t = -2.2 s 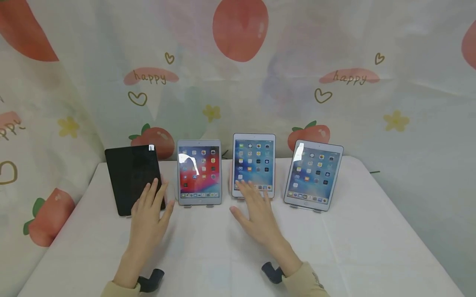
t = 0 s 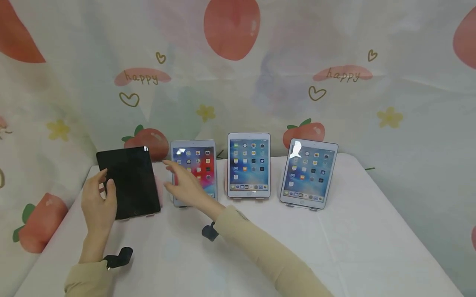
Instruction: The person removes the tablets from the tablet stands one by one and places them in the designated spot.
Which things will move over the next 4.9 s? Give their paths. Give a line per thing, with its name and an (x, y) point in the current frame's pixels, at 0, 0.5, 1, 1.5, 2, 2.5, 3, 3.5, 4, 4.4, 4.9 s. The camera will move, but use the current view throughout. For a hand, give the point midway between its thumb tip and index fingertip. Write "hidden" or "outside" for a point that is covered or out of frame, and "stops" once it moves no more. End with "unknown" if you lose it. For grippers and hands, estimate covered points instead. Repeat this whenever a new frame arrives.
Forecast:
black tablet: (129, 182) (129, 182) (129, 182) (130, 182) (129, 182) (128, 182) (127, 185) (126, 186) (126, 197) (127, 210) (131, 223)
left hand: (116, 175) (107, 169) (103, 164) (107, 163) (110, 162) (109, 163) (105, 167) (102, 168) (101, 176) (102, 186) (108, 197)
right hand: (173, 172) (163, 162) (161, 158) (158, 160) (159, 158) (158, 158) (154, 160) (155, 161) (158, 169) (159, 179) (165, 190)

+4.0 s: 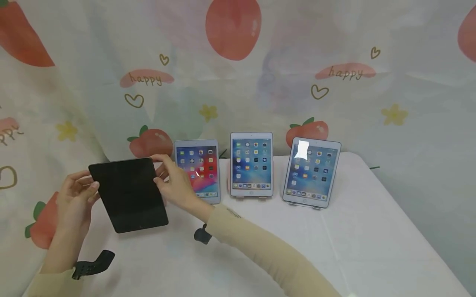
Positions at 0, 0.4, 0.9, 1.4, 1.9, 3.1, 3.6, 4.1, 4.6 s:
black tablet: (131, 195) (132, 208) (136, 220) (141, 233) (143, 241) (143, 251) (140, 254) stops
left hand: (107, 175) (108, 184) (114, 195) (123, 205) (126, 212) (132, 222) unknown
right hand: (162, 168) (163, 178) (168, 188) (172, 197) (175, 203) (176, 214) (175, 218) stops

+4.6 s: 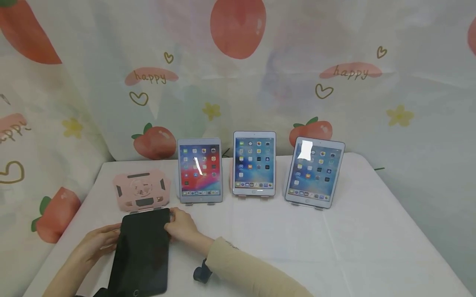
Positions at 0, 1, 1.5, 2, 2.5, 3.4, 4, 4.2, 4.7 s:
left hand: (133, 228) (133, 226) (132, 225) (138, 220) (150, 213) (170, 192) (182, 182) (184, 178) (186, 167)
right hand: (178, 217) (179, 218) (180, 218) (180, 219) (187, 216) (207, 198) (215, 185) (219, 181) (225, 168)

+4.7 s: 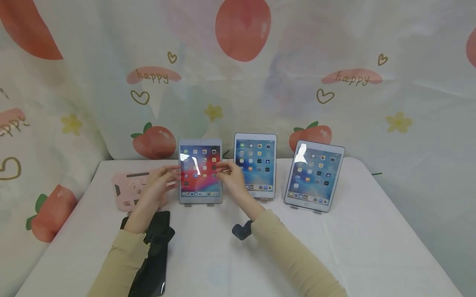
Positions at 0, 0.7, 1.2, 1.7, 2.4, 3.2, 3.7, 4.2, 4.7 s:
white tablet with red wallpaper: (200, 171) (200, 171) (200, 171) (200, 171) (200, 171) (199, 172) (199, 173) (198, 183) (197, 196)
left hand: (186, 167) (187, 155) (184, 146) (187, 147) (186, 148) (184, 149) (183, 150) (182, 158) (180, 168)
right hand: (226, 169) (232, 155) (232, 150) (231, 148) (230, 148) (230, 148) (230, 149) (230, 156) (229, 165)

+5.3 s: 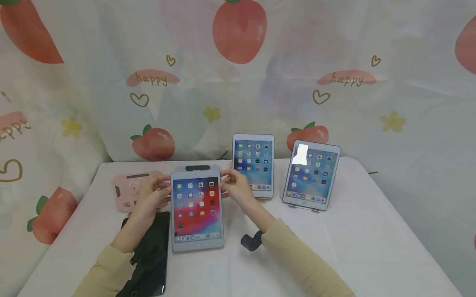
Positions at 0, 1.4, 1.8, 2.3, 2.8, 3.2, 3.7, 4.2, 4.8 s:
white tablet with red wallpaper: (197, 210) (197, 239) (198, 243) (199, 245) (199, 245) (199, 245) (200, 246) stops
left hand: (180, 181) (183, 207) (185, 211) (187, 213) (189, 214) (188, 214) (189, 215) (191, 211) (206, 206)
right hand: (228, 178) (230, 205) (230, 209) (230, 211) (229, 213) (229, 213) (232, 211) (234, 211) (247, 206)

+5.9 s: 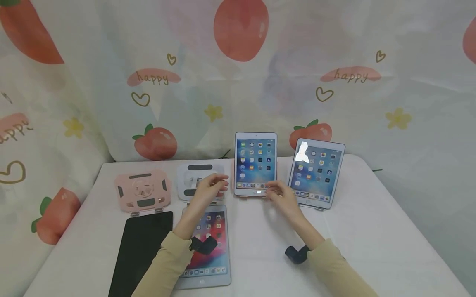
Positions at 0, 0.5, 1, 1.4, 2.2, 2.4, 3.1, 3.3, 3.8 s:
left hand: (235, 179) (242, 166) (244, 156) (244, 151) (243, 144) stops
right hand: (275, 188) (286, 171) (286, 156) (285, 147) (285, 140) stops

